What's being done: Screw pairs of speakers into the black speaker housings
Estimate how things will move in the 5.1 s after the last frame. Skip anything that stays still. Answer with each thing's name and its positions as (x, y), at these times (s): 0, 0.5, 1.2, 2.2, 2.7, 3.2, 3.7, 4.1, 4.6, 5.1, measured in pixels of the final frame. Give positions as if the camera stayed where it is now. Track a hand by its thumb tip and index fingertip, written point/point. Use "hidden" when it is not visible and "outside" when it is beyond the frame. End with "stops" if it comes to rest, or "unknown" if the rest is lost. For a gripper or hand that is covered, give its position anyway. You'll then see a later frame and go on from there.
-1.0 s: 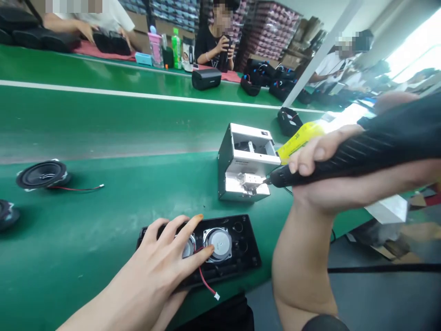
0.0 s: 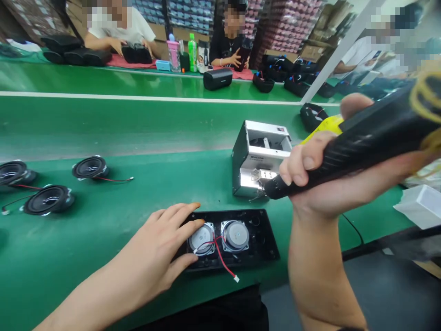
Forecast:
black electric screwdriver with yellow bands: (372, 133) (255, 137) (228, 153) (242, 145) (431, 140) (418, 149) (400, 134) (391, 121) (376, 135) (245, 143)
left hand: (189, 247)/(202, 227) (197, 246)/(202, 228) (200, 247)/(202, 226) (201, 248)/(205, 226) (188, 274)/(199, 233) (187, 260)/(196, 238) (185, 260)/(196, 240) (182, 261)/(196, 240) (182, 269)/(194, 240) (183, 269)/(196, 244)

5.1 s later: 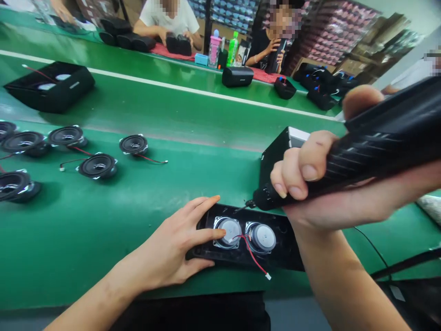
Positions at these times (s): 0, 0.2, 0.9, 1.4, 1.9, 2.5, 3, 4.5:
black electric screwdriver with yellow bands: (372, 147) (307, 147) (254, 149) (256, 151) (268, 157) (358, 147) hidden hidden
left hand: (207, 255)/(224, 236) (211, 260)/(226, 234) (215, 258)/(227, 235) (214, 254)/(226, 234) (210, 255)/(227, 236) (215, 228)/(222, 212) (211, 219)/(217, 225) (216, 232)/(221, 234)

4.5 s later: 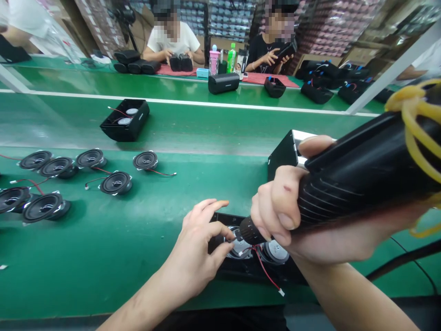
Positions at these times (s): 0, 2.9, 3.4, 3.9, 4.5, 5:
black electric screwdriver with yellow bands: hidden hidden (257, 179) (253, 181) (249, 183) (383, 142)
left hand: (227, 241)/(231, 243) (237, 250)/(227, 218) (240, 251)/(227, 218) (239, 250)/(222, 224) (234, 250)/(224, 223) (240, 258)/(230, 212)

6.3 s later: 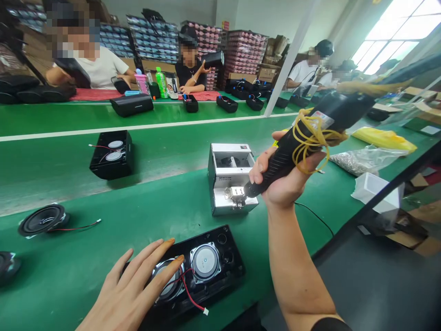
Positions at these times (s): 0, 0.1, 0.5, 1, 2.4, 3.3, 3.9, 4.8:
black electric screwdriver with yellow bands: (307, 140) (306, 141) (316, 152) (293, 227) (227, 257) (224, 262) (254, 267) (278, 181)
right hand: (329, 145)/(275, 138) (326, 144)/(274, 139) (355, 153)/(283, 139) (343, 202)/(305, 184) (224, 243)/(214, 239) (225, 277)/(201, 241) (257, 271)/(220, 249) unknown

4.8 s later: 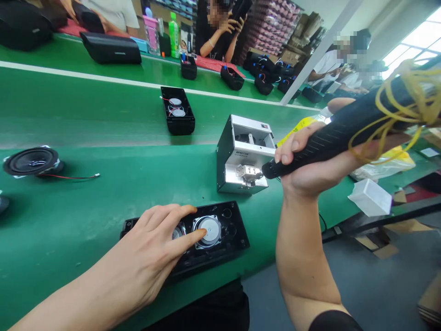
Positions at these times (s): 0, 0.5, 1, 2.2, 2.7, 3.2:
black electric screwdriver with yellow bands: (331, 154) (343, 123) (353, 121) (242, 224) (242, 224) (205, 285)
left hand: (173, 241)/(205, 234) (182, 265)/(205, 234) (181, 262)/(204, 234) (187, 269)/(206, 233) stops

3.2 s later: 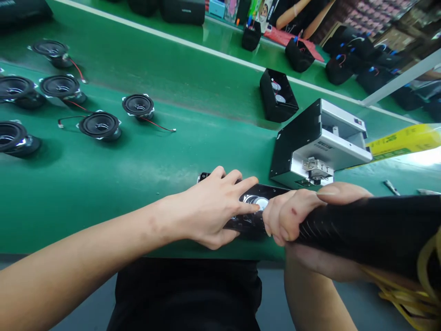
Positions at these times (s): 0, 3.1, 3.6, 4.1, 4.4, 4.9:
black electric screwdriver with yellow bands: (379, 234) hidden hidden outside outside hidden
round black speaker with red wire: (52, 52) (102, 95) stops
left hand: (238, 230)/(258, 210) (110, 95)/(108, 81) (204, 202)/(236, 195) (209, 208)/(235, 207) (209, 211)/(235, 219) (232, 206)/(228, 212)

